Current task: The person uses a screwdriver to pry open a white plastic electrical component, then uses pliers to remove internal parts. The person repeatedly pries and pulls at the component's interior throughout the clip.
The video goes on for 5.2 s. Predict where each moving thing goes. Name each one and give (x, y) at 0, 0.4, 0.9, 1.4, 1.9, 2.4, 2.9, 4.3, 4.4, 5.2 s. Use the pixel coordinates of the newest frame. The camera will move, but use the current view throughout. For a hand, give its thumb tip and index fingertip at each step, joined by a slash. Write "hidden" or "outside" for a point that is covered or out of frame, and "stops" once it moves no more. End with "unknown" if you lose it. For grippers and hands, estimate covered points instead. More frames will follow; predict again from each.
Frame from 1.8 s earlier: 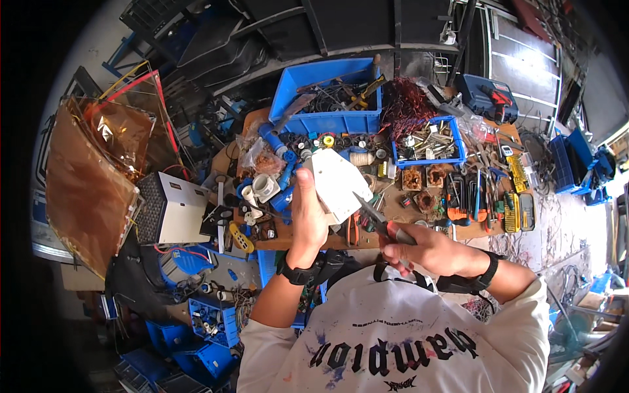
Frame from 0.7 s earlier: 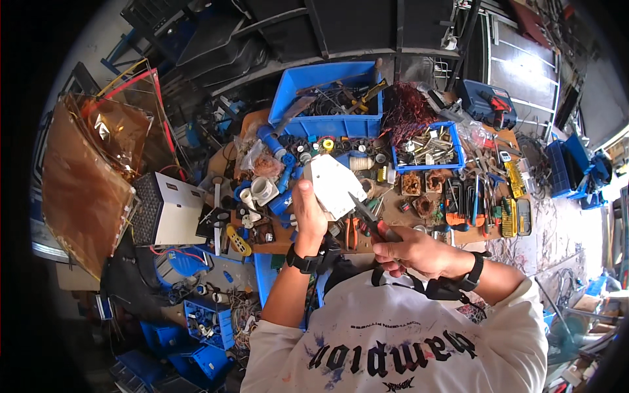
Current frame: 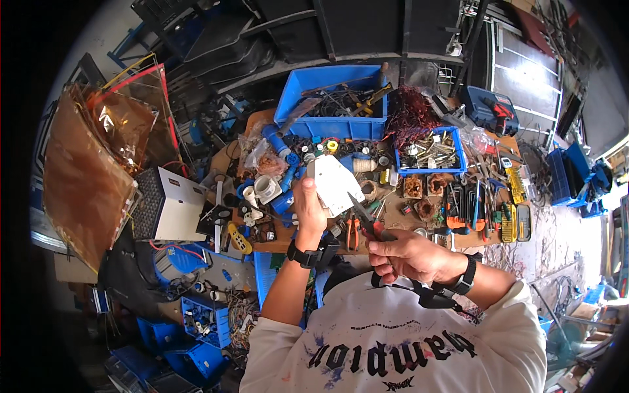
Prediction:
white plastic electrical component: (333, 186) (351, 173) (341, 176) (345, 180) (339, 191) (339, 197) (346, 202) (360, 208) (357, 207) (343, 223)
red and grey needle-nose pliers: (371, 225) (386, 220) (389, 227) (401, 239) (403, 245) (404, 243) (409, 246) (414, 238) stops
left hand: (304, 177)/(329, 165) (329, 151)/(349, 158) (330, 161)/(338, 151) (366, 226)/(357, 165) (353, 243)/(347, 169) (351, 250)/(341, 175) (356, 252)/(345, 183) (374, 248)/(358, 190) (373, 248)/(355, 189) (305, 228)/(356, 177)
right hand: (369, 243)/(374, 247) (396, 234)/(393, 246) (402, 241)/(396, 254) (413, 252)/(403, 264) (415, 262)/(406, 275) (413, 263)/(411, 273) (420, 271)/(417, 275) (422, 263)/(433, 261) (420, 264)/(431, 261) (415, 255)/(414, 239)

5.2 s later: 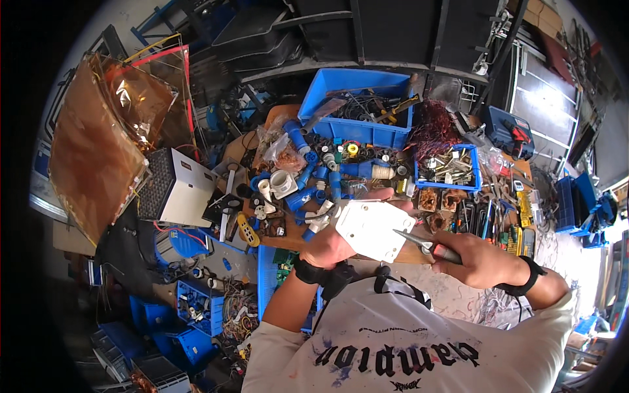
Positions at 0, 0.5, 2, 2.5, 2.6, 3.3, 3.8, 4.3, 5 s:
white plastic electrical component: (374, 229) (366, 250) (327, 207) (322, 209) (321, 207) (322, 209) (309, 198) (311, 191) (319, 199)
red and grey needle-nose pliers: (432, 248) (419, 254) (355, 204) (349, 204) (347, 202) (350, 209) (336, 199) (340, 189) (354, 201)
left hand: (338, 231)/(388, 186) (374, 217)/(395, 238) (331, 190)/(333, 191) (330, 195)/(331, 196) (327, 195)/(328, 194) (328, 195)/(330, 195) (313, 185)/(317, 185) (312, 176)/(320, 177) (319, 194)/(325, 183)
right hand: (436, 266)/(435, 251) (442, 256)/(435, 242) (365, 205)/(366, 196) (363, 207)/(360, 196) (361, 204)/(358, 193) (363, 210)/(363, 202) (352, 201)/(352, 192) (360, 190)/(361, 180) (378, 205)/(376, 187)

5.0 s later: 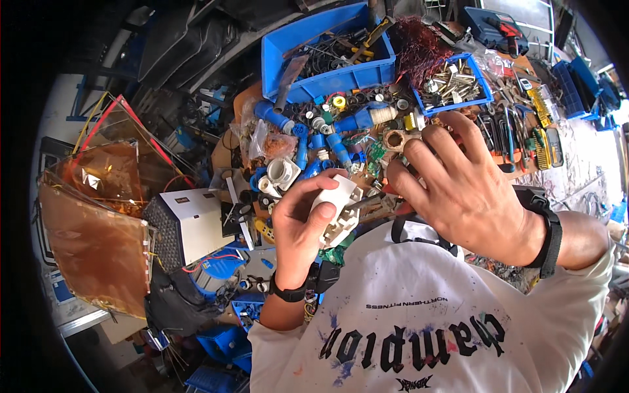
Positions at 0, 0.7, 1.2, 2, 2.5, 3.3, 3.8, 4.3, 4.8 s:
white plastic electrical component: (338, 210) (368, 220) (368, 232) (352, 211) (350, 205) (347, 206) (350, 212) (354, 224) (369, 214)
red and grey needle-nose pliers: (385, 198) (426, 209) (422, 216) (413, 203) (409, 200) (402, 203) (407, 211) (412, 220) (421, 212)
left hand: (336, 208)/(334, 182) (367, 229)/(368, 194) (387, 236)/(383, 205) (339, 190)/(354, 188) (338, 187)/(346, 181) (332, 188)/(338, 184) (340, 201)/(344, 191) (346, 218)/(349, 204) (352, 192)/(361, 191)
right hand: (420, 192)/(408, 168) (451, 199)/(451, 176) (447, 196)/(455, 177) (431, 189)/(440, 176) (424, 189)/(435, 179) (414, 194)/(424, 189) (421, 200)/(432, 193) (425, 208)/(436, 201) (432, 202)/(443, 196)

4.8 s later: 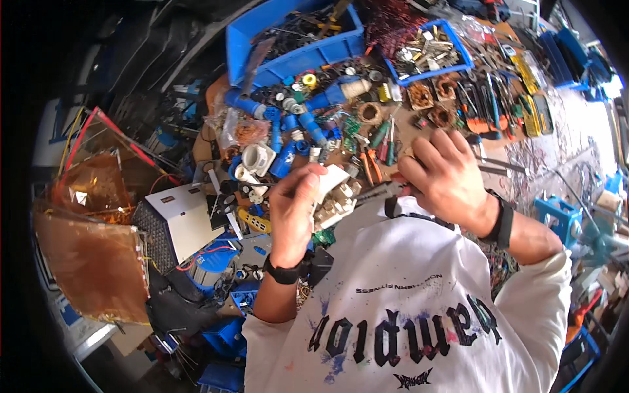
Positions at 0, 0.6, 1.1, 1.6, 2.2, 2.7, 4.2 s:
white plastic electrical component: (334, 196) (380, 196) (401, 212) (418, 226) (379, 209) (442, 220) (446, 244)
red and grey needle-nose pliers: (391, 190) (435, 193) (454, 203) (470, 211) (510, 186) (494, 193) (493, 204)
left hand: (312, 175)/(324, 172) (372, 170)/(377, 169) (395, 191)/(397, 185) (413, 208)/(414, 199) (348, 185)/(363, 171) (433, 220)/(429, 182) (450, 203)/(456, 205)
right hand: (402, 178)/(414, 170) (444, 188)/(452, 179) (466, 193)/(472, 185) (484, 197)/(493, 187) (518, 185)/(522, 164) (510, 187)/(514, 160) (508, 191)/(511, 171)

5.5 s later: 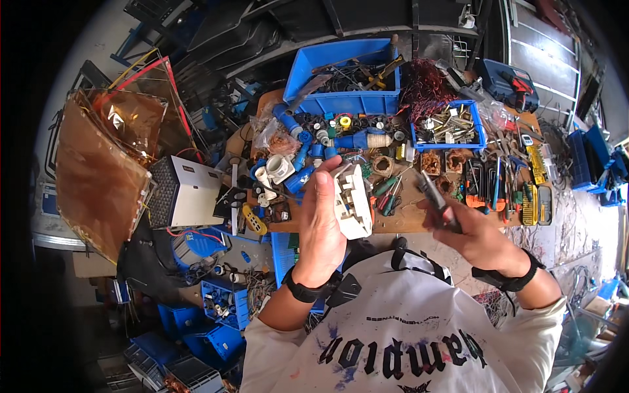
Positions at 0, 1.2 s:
white plastic electrical component: (351, 201) (343, 183)
red and grey needle-nose pliers: (440, 206) (395, 218)
left hand: (316, 172)/(339, 158) (333, 205)/(299, 162)
right hand: (438, 232)/(429, 216) (393, 236)/(391, 249)

